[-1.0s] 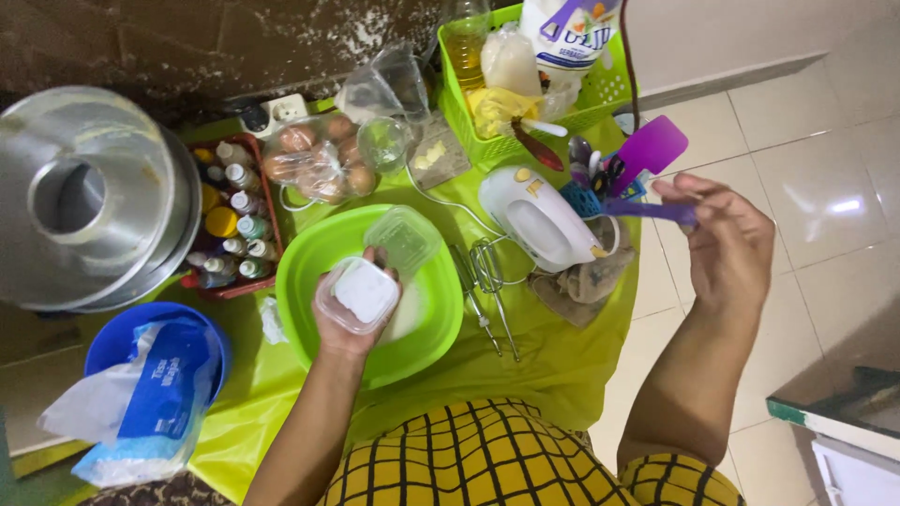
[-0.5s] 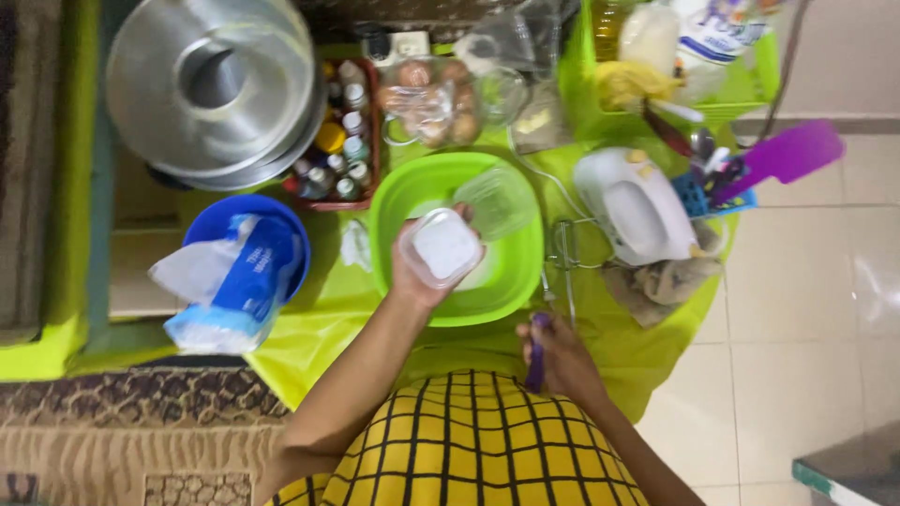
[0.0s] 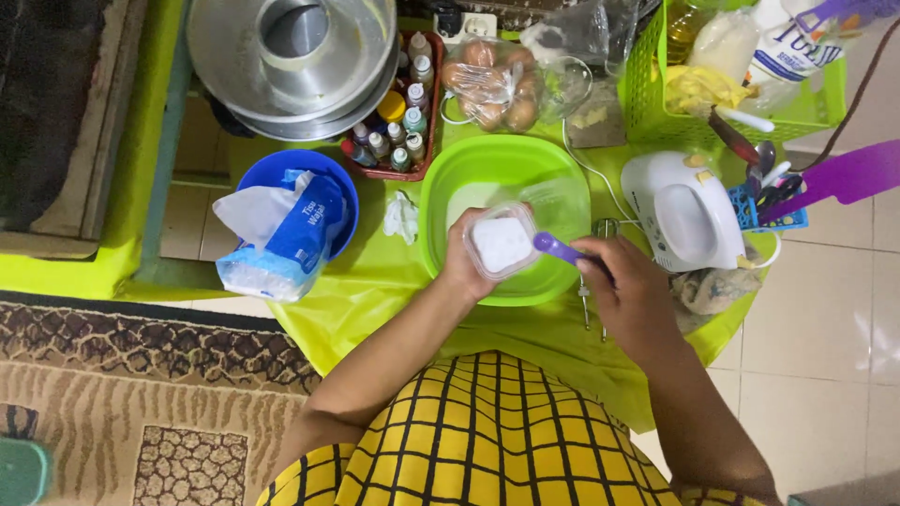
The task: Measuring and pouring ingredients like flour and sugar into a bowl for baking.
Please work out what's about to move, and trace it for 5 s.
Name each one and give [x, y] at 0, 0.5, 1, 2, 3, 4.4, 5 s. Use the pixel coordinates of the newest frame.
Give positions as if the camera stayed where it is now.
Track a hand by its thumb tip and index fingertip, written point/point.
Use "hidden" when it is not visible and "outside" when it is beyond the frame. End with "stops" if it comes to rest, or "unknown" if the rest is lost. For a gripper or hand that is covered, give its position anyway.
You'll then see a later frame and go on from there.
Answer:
small clear flip-lid container of white powder: [502, 243] [504, 246] [500, 246] [497, 245] [486, 232] [438, 219] [433, 217]
purple measuring spoon: [565, 253] [526, 259] [524, 260] [532, 258] [543, 241] [572, 254] [593, 241]
left hand: [487, 209]/[516, 204] [489, 216]/[506, 220] [488, 208]/[507, 216] [484, 211]/[504, 214] [467, 201]/[486, 200] [411, 194]/[434, 184] [405, 196]/[428, 185]
right hand: [579, 265]/[570, 244] [538, 255]/[534, 256] [531, 257]/[523, 256] [542, 257]/[545, 247] [551, 238]/[550, 232] [579, 254]/[578, 253] [600, 247]/[598, 232]

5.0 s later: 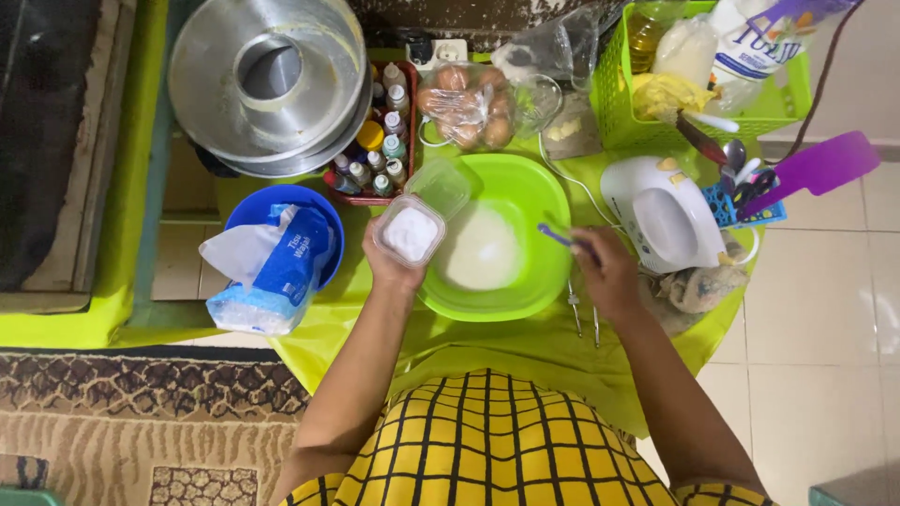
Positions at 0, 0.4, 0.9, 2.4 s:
small clear flip-lid container of white powder: [409, 233] [431, 230] [456, 240] [488, 254]
purple measuring spoon: [565, 242] [820, 197] [769, 203] hidden
left hand: [380, 216]/[402, 202] [408, 210]/[433, 193] [436, 217]/[465, 204] [458, 217]/[489, 222]
right hand: [573, 247]/[570, 232] [819, 215]/[823, 220] [745, 213]/[756, 205] [496, 247]/[510, 234]

